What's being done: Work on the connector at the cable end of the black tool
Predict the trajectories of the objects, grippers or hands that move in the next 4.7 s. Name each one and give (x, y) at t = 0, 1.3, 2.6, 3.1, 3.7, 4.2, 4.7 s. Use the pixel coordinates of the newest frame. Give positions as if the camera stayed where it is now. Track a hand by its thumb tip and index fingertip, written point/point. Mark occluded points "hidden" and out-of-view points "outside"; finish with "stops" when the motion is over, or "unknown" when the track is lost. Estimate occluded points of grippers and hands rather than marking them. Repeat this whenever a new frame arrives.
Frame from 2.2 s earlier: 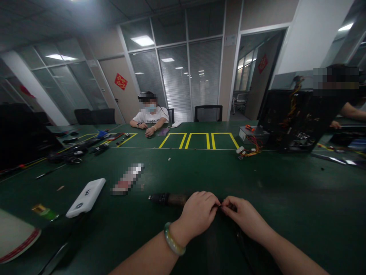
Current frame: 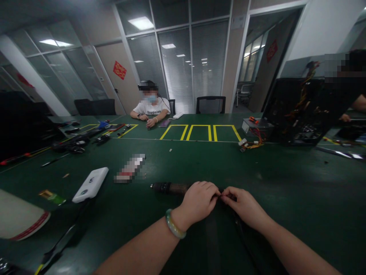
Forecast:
right hand: (223, 197)/(222, 201) (221, 197)/(221, 200) (221, 197)/(220, 200) (221, 198)/(223, 194) (222, 198)/(224, 195) (226, 201)/(226, 201) (227, 200)/(226, 202)

